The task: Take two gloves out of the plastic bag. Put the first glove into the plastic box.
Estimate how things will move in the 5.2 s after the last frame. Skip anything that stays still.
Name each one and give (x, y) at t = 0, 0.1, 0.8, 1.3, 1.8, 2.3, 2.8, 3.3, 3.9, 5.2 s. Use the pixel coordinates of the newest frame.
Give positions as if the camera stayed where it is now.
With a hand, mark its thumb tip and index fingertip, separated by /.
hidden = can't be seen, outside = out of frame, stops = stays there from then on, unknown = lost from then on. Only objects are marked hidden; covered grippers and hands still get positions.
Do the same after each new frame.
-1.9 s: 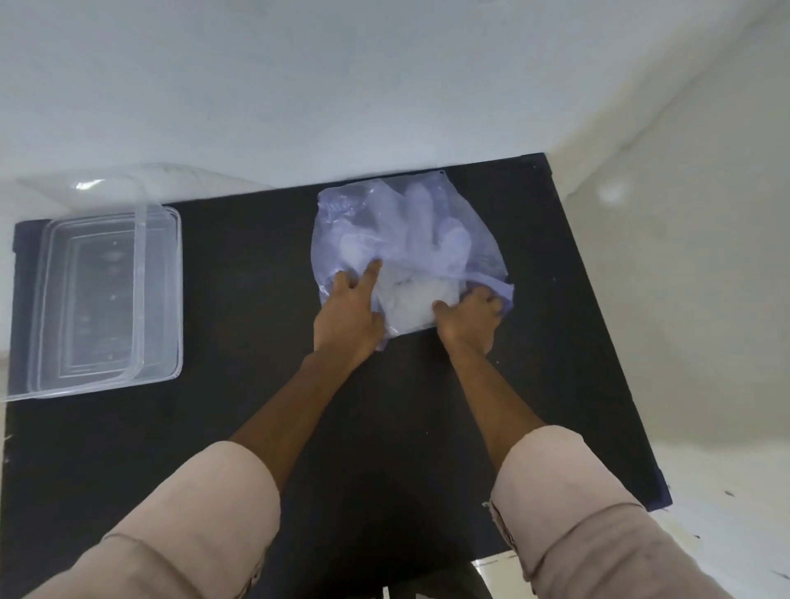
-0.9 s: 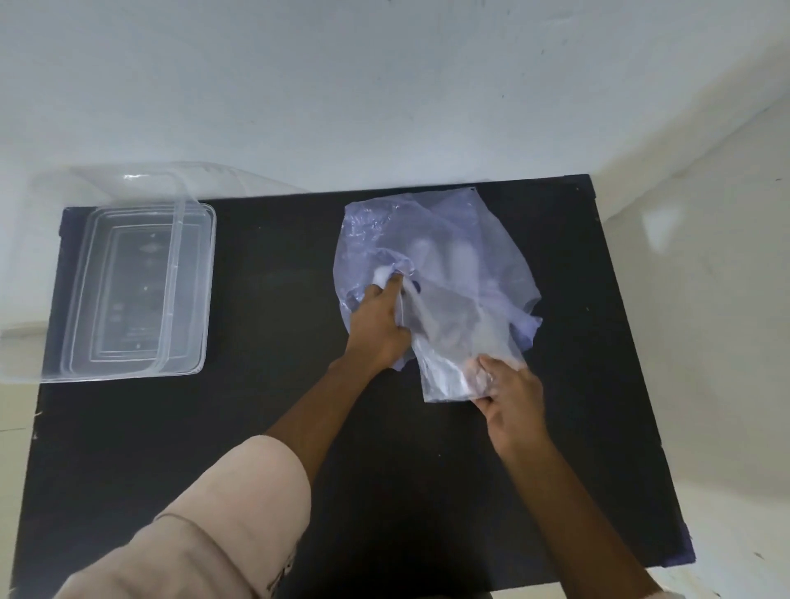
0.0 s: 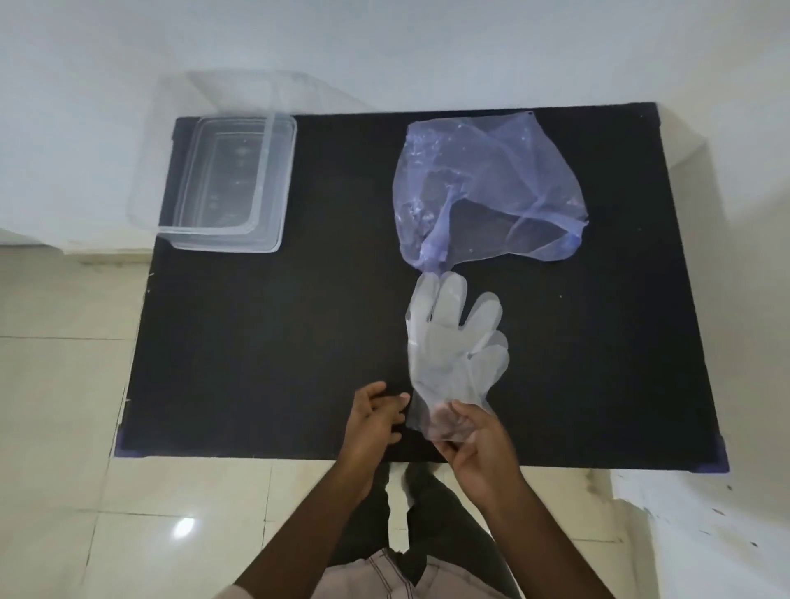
clear plastic glove: (449, 353) (439, 357) (377, 342) (366, 336) (370, 337) (366, 339) (361, 340) (364, 339) (366, 339) (367, 332)
clear plastic glove: (449, 356) (439, 360) (381, 343) (369, 337) (373, 338) (370, 339) (364, 349) (367, 350) (367, 352) (367, 377)
left hand: (405, 396)/(391, 386) (396, 400)/(397, 402) (347, 373)/(337, 366) (366, 411)/(343, 374) (368, 412)/(361, 404) (358, 378)/(356, 372) (369, 456)/(370, 413) (366, 448)/(360, 406) (372, 465)/(373, 416) (390, 473)/(397, 429)
right hand: (448, 406)/(443, 404) (432, 410)/(427, 404) (398, 378)/(402, 373) (401, 392)/(398, 390) (396, 404)/(398, 398) (363, 390)/(378, 354) (376, 375)/(379, 376) (381, 372)/(385, 372) (379, 378)/(384, 379) (397, 346)/(398, 347)

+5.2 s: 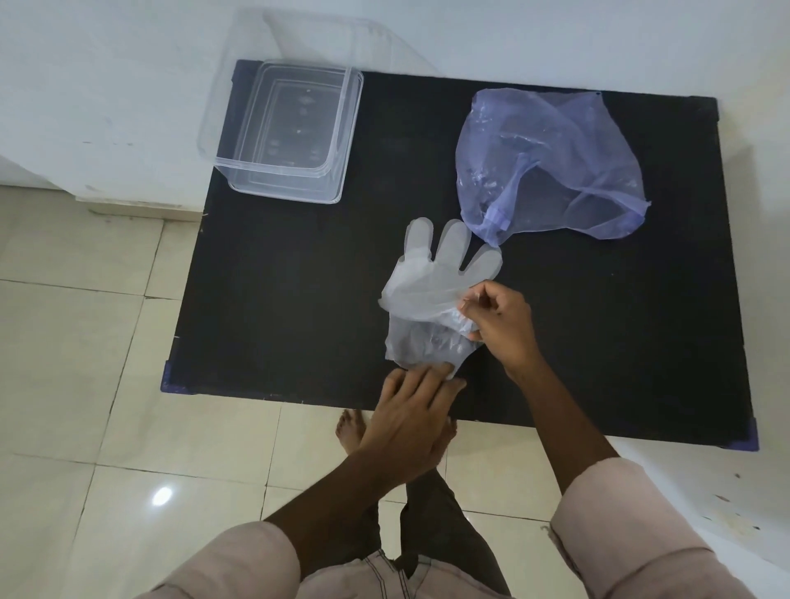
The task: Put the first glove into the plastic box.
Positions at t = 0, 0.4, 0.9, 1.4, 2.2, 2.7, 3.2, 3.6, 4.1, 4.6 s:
clear plastic glove: (432, 287) (432, 288) (436, 277) (465, 233) (488, 153) (483, 142) (522, 124) (542, 122) (476, 79) (371, 38)
clear plastic glove: (428, 331) (427, 328) (434, 319) (441, 305) (436, 306) (424, 318) stops
left hand: (452, 421)/(457, 382) (447, 403)/(432, 344) (446, 407)/(430, 346) (447, 410)/(434, 343) (427, 395)/(430, 344) (424, 86)/outside (489, 65)/outside outside outside outside
right hand: (462, 303)/(463, 304) (461, 303)/(462, 305) (484, 265)/(482, 260) (515, 197)/(516, 194) (573, 117)/(580, 103) (568, 77)/(568, 82) (566, 29)/(587, 29) (640, 8)/(638, 5) outside outside

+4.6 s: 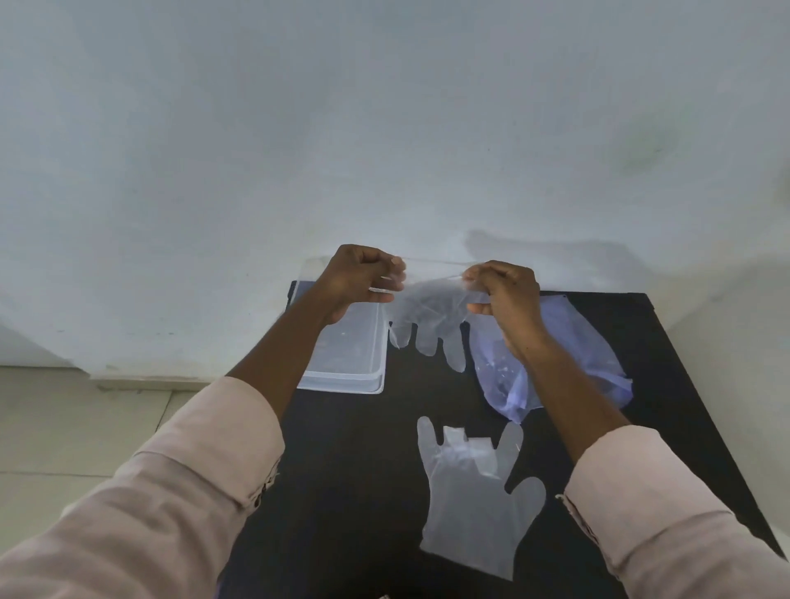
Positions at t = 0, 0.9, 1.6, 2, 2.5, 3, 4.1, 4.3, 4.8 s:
clear plastic glove: (434, 309) (333, 231) (346, 277) (343, 312) (345, 337) (345, 339) (342, 332) stops
left hand: (400, 264)/(401, 271) (297, 170)/(305, 172) (317, 294)/(315, 303) (324, 334)/(324, 333) (306, 366)/(319, 367) (318, 352)/(330, 346) (325, 326)/(337, 314) (327, 306)/(333, 296) (330, 298)/(335, 299)
right hand: (474, 272)/(466, 273) (372, 186)/(359, 184) (352, 295)/(352, 305) (340, 327)/(343, 325) (361, 366)/(348, 364) (350, 336)/(348, 336) (336, 318)/(344, 306) (334, 332)/(342, 320) (347, 316)/(358, 300)

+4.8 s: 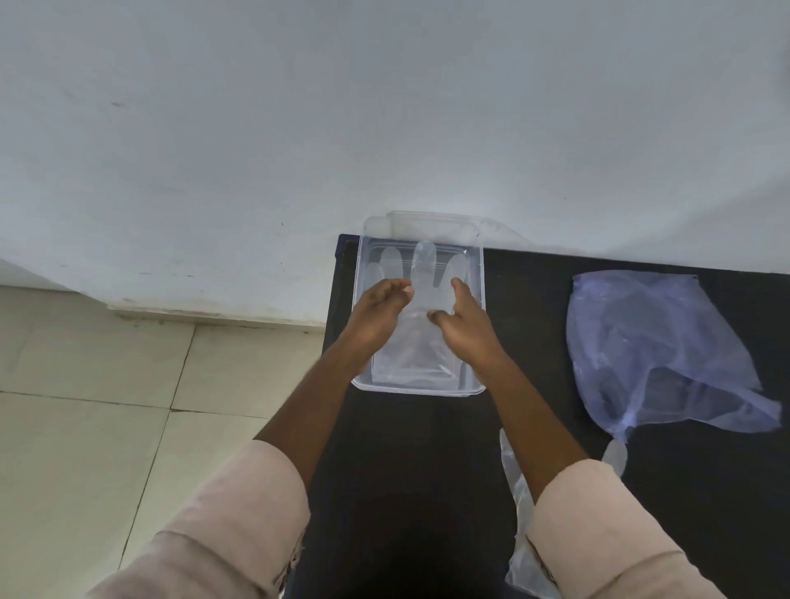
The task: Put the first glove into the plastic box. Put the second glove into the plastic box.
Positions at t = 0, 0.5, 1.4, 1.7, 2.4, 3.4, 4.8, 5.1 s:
clear plastic glove: (526, 521) (526, 521) (526, 521) (553, 512) (563, 525) (598, 577) (468, 380) (441, 279)
left hand: (410, 286)/(413, 283) (472, 325)/(478, 323) (557, 555)/(560, 547) (520, 574)/(524, 568) outside/(527, 575) (594, 589)/(591, 584) (453, 310)/(465, 321) (415, 187)/(426, 193)
right hand: (431, 310)/(442, 284) (513, 334)/(507, 327) (640, 570)/(639, 575) (596, 594)/outside outside outside (572, 342)/(563, 351) (519, 205)/(508, 201)

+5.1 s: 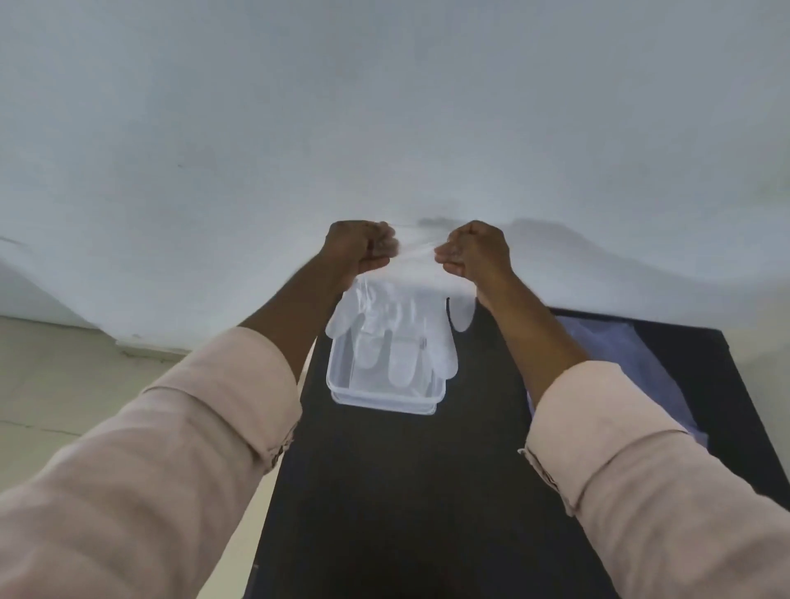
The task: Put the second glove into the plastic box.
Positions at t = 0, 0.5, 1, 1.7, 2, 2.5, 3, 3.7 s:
clear plastic glove: (407, 303) (408, 219) (399, 298) (395, 333) (395, 338) (394, 343) stops
left hand: (385, 227)/(392, 232) (375, 188)/(382, 193) (376, 317)/(375, 326) (376, 373)/(371, 365) (372, 381)/(368, 373) (371, 378)/(371, 365) (356, 383)/(375, 348) (354, 369)/(359, 338)
right hand: (458, 242)/(449, 239) (456, 197)/(451, 206) (412, 320)/(408, 327) (400, 377)/(397, 359) (400, 382)/(398, 370) (404, 380)/(388, 362) (391, 386)/(385, 372) (381, 390)/(388, 375)

